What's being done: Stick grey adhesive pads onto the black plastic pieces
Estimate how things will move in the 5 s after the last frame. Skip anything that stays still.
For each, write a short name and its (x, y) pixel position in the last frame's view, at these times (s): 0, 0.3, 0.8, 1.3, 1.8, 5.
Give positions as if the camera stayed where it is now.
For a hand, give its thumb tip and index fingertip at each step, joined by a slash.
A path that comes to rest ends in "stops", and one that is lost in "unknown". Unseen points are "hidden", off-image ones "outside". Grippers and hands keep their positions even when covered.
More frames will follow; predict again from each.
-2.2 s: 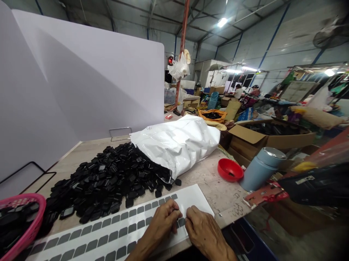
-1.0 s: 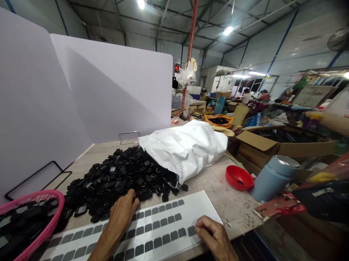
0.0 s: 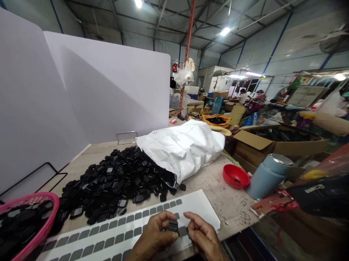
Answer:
grey adhesive pad: (183, 231) (180, 226) (177, 227) hidden hidden hidden
left hand: (178, 238)/(177, 223) (183, 240)/(179, 225) (183, 239)/(179, 225) (175, 221)/(172, 222) (176, 221)/(189, 213) (143, 188)/(149, 189)
right hand: (188, 232)/(180, 217) (190, 227)/(183, 222) (187, 230)/(180, 231) (192, 224)/(186, 229) (188, 199)/(185, 201) unknown

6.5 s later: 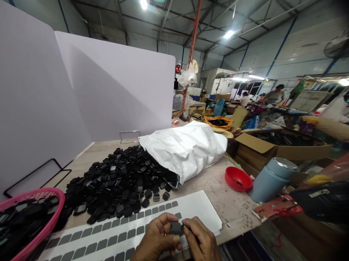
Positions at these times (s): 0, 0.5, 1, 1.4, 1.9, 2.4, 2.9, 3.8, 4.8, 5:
grey adhesive pad: (182, 231) (182, 231) (182, 231) (182, 231) (182, 236) (191, 231) (187, 229) (188, 230) (179, 230) hidden
left hand: (181, 241)/(177, 223) (182, 241)/(179, 223) (170, 215)/(167, 216) (181, 217)/(181, 218) (181, 211)/(177, 212) (166, 198)/(169, 195) (164, 191)/(166, 197) (184, 241)/(182, 222) (186, 238)/(184, 229) unknown
right hand: (187, 229)/(180, 227) (189, 231)/(182, 232) (198, 226)/(192, 229) (195, 228)/(190, 230) (191, 231)/(192, 235) (198, 229)/(201, 237) (194, 228)/(193, 231) (194, 231)/(187, 221) (191, 234)/(184, 237) (193, 229)/(188, 235)

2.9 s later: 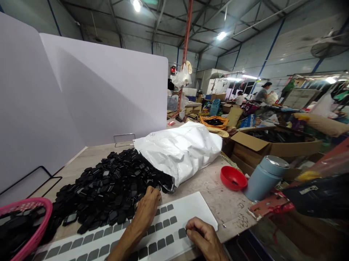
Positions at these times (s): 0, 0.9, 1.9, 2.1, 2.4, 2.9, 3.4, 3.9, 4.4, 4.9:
grey adhesive pad: (182, 233) (183, 234) (174, 235) hidden hidden hidden hidden hidden hidden hidden
grey adhesive pad: (173, 220) (173, 220) (173, 220) (173, 220) (173, 220) (172, 219) (187, 228) (184, 230) (166, 246) (170, 253)
left hand: (159, 194)/(160, 200) (178, 246)/(177, 226) (180, 242)/(179, 233) unknown
right hand: (189, 231)/(188, 235) (189, 234)/(182, 224) (186, 238)/(178, 242) (188, 232)/(184, 239) (190, 216)/(185, 219) (182, 217)/(178, 219) (192, 225)/(196, 233) (191, 228)/(188, 231) (174, 247)/(167, 222) (179, 252)/(171, 224)

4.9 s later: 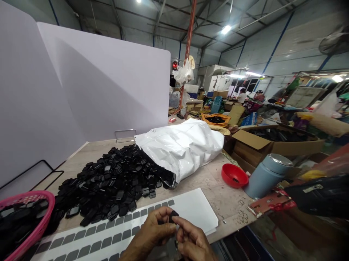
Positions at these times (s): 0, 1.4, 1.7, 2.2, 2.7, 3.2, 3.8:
grey adhesive pad: (171, 247) (176, 222) (175, 223) (175, 220) (175, 221) (174, 225) hidden
black plastic piece: (173, 216) (175, 224) (174, 225) (174, 222) (174, 223) (174, 226) hidden
left hand: (178, 226)/(177, 218) (182, 231)/(180, 218) (181, 234)/(179, 220) (178, 232)/(177, 219) (179, 230)/(177, 218) (178, 235)/(177, 222) (170, 220)/(171, 221)
right hand: (180, 247)/(172, 219) (188, 227)/(181, 227) (187, 227)/(180, 228) (186, 226)/(179, 225) (187, 226)/(180, 227) (186, 227)/(178, 230) (191, 220)/(185, 222)

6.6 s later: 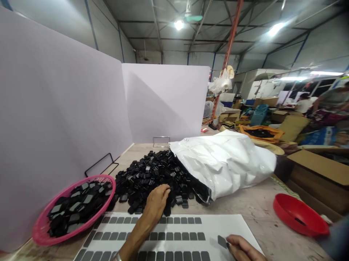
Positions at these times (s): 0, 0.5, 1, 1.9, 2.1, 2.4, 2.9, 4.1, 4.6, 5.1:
grey adhesive pad: hidden outside outside (210, 247) (210, 248) hidden hidden hidden hidden hidden
black plastic piece: hidden (204, 239) (206, 245) (208, 249) (208, 250) hidden hidden hidden hidden hidden
grey adhesive pad: (205, 256) (205, 256) (205, 256) (205, 256) (205, 256) (205, 256) (205, 256) (206, 254) outside outside
left hand: (169, 189)/(173, 189) (206, 243)/(207, 234) (212, 260)/(209, 240) outside/(212, 244) outside/(211, 244) (210, 243)/(205, 242) (209, 238)/(206, 236) (207, 237)/(205, 234) (184, 202)/(183, 202) (187, 203)/(188, 207)

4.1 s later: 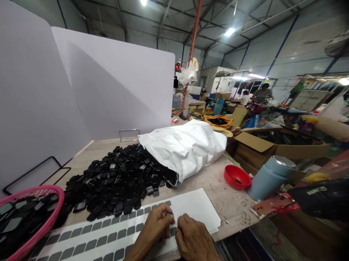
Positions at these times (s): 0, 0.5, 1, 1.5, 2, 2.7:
grey adhesive pad: (173, 231) (185, 241) (185, 235) (180, 250) (178, 237) (178, 227)
left hand: (174, 217)/(173, 215) (153, 193)/(152, 193) (155, 193)/(156, 196) (178, 235)/(176, 218) (179, 237)/(176, 219) (183, 239)/(180, 223)
right hand: (183, 230)/(179, 229) (193, 238)/(193, 244) (190, 232)/(186, 229) (185, 249)/(175, 228) (185, 237)/(179, 225) (188, 229)/(182, 230)

